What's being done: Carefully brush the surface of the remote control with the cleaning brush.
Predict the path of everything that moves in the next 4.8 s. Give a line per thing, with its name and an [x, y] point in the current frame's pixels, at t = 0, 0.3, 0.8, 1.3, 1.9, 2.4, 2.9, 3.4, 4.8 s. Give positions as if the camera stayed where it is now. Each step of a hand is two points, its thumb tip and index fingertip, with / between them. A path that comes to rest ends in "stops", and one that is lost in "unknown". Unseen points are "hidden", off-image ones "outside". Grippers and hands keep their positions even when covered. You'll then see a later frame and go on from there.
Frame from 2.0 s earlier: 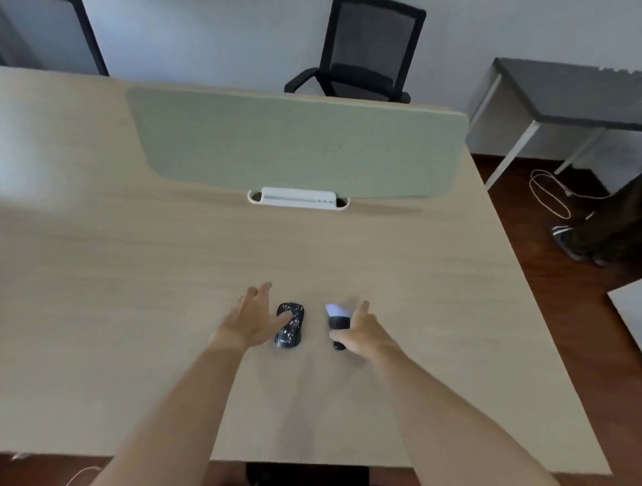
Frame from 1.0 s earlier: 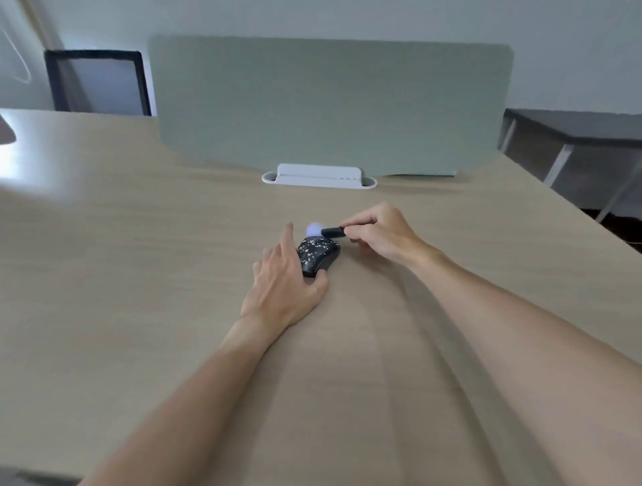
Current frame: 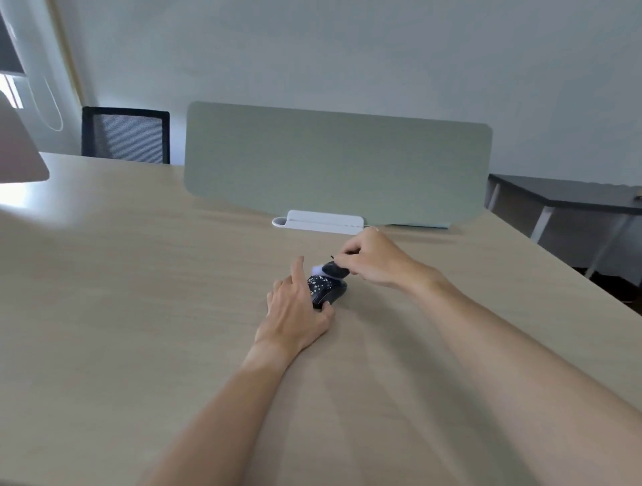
black computer mouse: [325, 289] [324, 289] [324, 291] [327, 293] [326, 293] [324, 292] [320, 295] [317, 299] [318, 291]
small black cleaning brush with pale bristles: [335, 270] [336, 267] [333, 274] [331, 280] [343, 270] [323, 269] [320, 289] [330, 283] [342, 276]
left hand: [327, 301]/[298, 256] [328, 300]/[298, 256] [326, 300]/[298, 258] [320, 298]/[295, 258] [323, 300]/[296, 258] [330, 299]/[302, 264] [331, 297]/[289, 255] [334, 300]/[301, 266] [329, 298]/[307, 281]
right hand: [342, 260]/[357, 270] [345, 261]/[358, 274] [345, 270]/[356, 279] [354, 277]/[340, 276] [360, 267]/[364, 275] [338, 264]/[341, 280] [328, 280]/[340, 290] [343, 268]/[348, 277] [360, 274]/[356, 280]

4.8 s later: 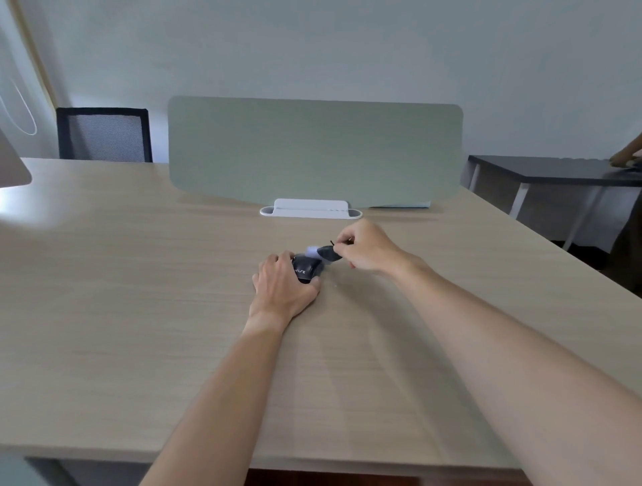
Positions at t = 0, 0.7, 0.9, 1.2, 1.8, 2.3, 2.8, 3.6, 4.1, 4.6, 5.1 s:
black computer mouse: [306, 268] [310, 267] [310, 267] [309, 267] [315, 270] stops
small black cleaning brush with pale bristles: [328, 253] [345, 257] [341, 257] [333, 248] [340, 258] [342, 260] [343, 254] [332, 249] [336, 246] [341, 246] [331, 245]
left hand: [317, 275]/[297, 261] [304, 279]/[298, 260] [303, 279]/[298, 261] [303, 281]/[298, 267] [301, 284]/[305, 265] [300, 284]/[307, 257] [300, 286]/[310, 251] [321, 275]/[317, 262] [318, 278]/[310, 258] [328, 284]/[301, 247] [326, 287]/[314, 260]
right hand: [344, 249]/[341, 256] [366, 252]/[369, 257] [354, 255]/[361, 265] [351, 246]/[350, 255] [358, 250]/[365, 242] [356, 251]/[368, 244] [356, 250]/[358, 250] [344, 244]/[351, 249] [350, 243]/[352, 250] [360, 240]/[357, 247] [346, 239]/[336, 241]

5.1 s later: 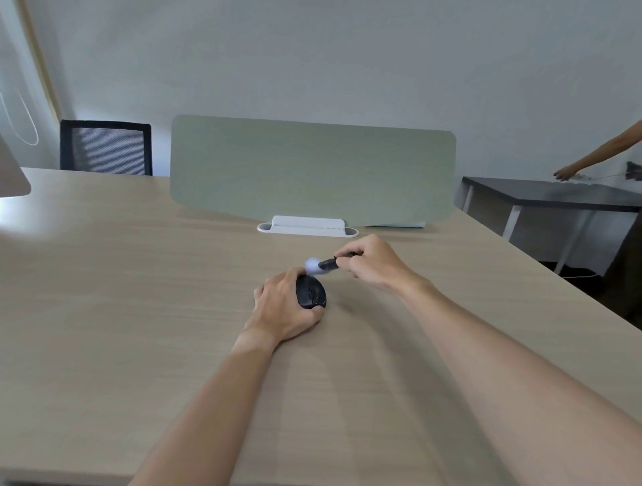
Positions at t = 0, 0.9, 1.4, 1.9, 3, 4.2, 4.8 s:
small black cleaning brush with pale bristles: [327, 265] [330, 283] [343, 290] [336, 269] [331, 277] [326, 273] [336, 268]
left hand: [321, 307]/[310, 278] [316, 306]/[309, 275] [318, 304]/[305, 273] [318, 303]/[307, 273] [316, 303]/[309, 274] [313, 303]/[293, 263] [311, 304]/[295, 264]
right hand: [342, 259]/[333, 261] [344, 276]/[333, 276] [358, 279]/[353, 285] [350, 267]/[351, 280] [339, 265]/[358, 270] [335, 264]/[346, 267] [346, 255]/[346, 261]

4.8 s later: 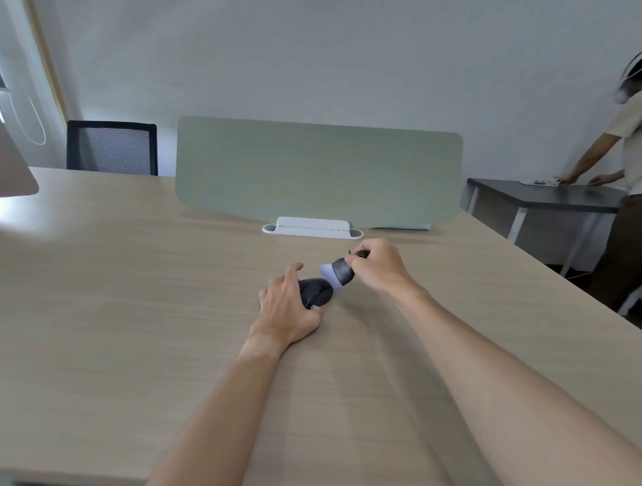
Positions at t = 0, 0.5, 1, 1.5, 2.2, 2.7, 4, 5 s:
small black cleaning brush with pale bristles: [342, 271] [335, 273] [330, 284] [327, 287] [342, 273] [341, 272] [340, 282] [337, 281]
left hand: [316, 307]/[301, 266] [315, 306]/[300, 265] [316, 307]/[300, 267] [314, 306]/[299, 266] [314, 306]/[301, 270] [308, 306]/[304, 271] [301, 310]/[318, 289] [300, 309]/[317, 292]
right hand: [352, 258]/[351, 264] [346, 262]/[345, 266] [342, 275]/[342, 275] [343, 287]/[343, 283] [353, 262]/[357, 266] [351, 259]/[357, 267] [354, 274]/[362, 277] [348, 273]/[356, 279]

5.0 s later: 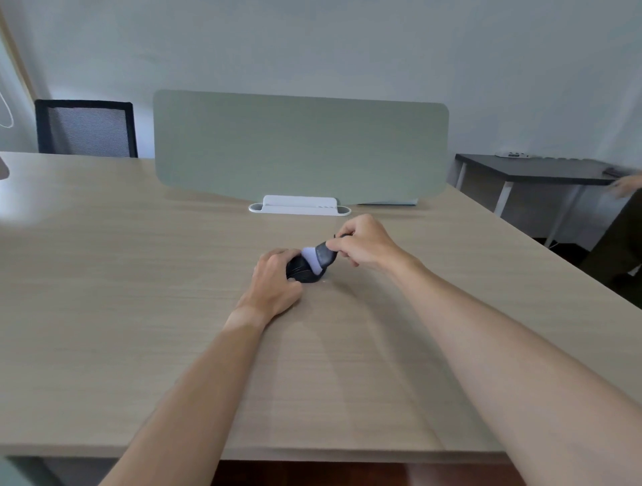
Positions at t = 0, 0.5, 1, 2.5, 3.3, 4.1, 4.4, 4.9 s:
small black cleaning brush with pale bristles: [324, 255] [340, 253] [329, 255] [328, 251] [328, 261] [333, 255] [342, 258] [331, 248]
left hand: [288, 284]/[305, 267] [288, 283]/[306, 251] [283, 286]/[309, 261] [320, 283]/[300, 264] [316, 285]/[301, 261] [317, 285]/[302, 263] [321, 281]/[304, 261] [320, 280]/[299, 255]
right hand: [335, 247]/[342, 253] [345, 252]/[359, 235] [343, 249]/[351, 249] [343, 246]/[352, 245] [344, 254]/[354, 251] [340, 248]/[346, 250] [351, 249]/[358, 250] [342, 237]/[346, 242]

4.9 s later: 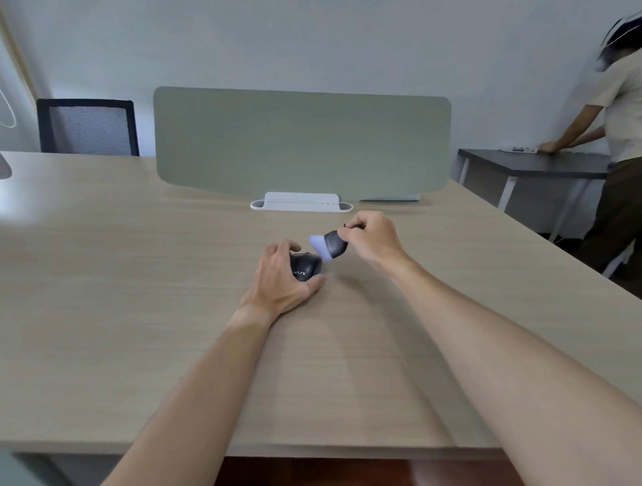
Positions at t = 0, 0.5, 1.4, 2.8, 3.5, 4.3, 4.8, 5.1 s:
small black cleaning brush with pale bristles: [333, 243] [322, 253] [324, 249] [335, 247] [341, 247] [316, 241] [322, 251] [326, 242]
left hand: [322, 276]/[301, 252] [310, 278]/[297, 247] [302, 279]/[302, 261] [305, 276]/[295, 255] [305, 279]/[297, 257] [307, 277]/[295, 253] [306, 276]/[284, 239] [305, 275]/[284, 239]
right hand: [344, 233]/[348, 238] [332, 240]/[336, 244] [332, 246]/[340, 245] [344, 241]/[350, 240] [349, 237]/[359, 243] [321, 224]/[332, 234] [330, 236]/[339, 246] [336, 229]/[344, 239]

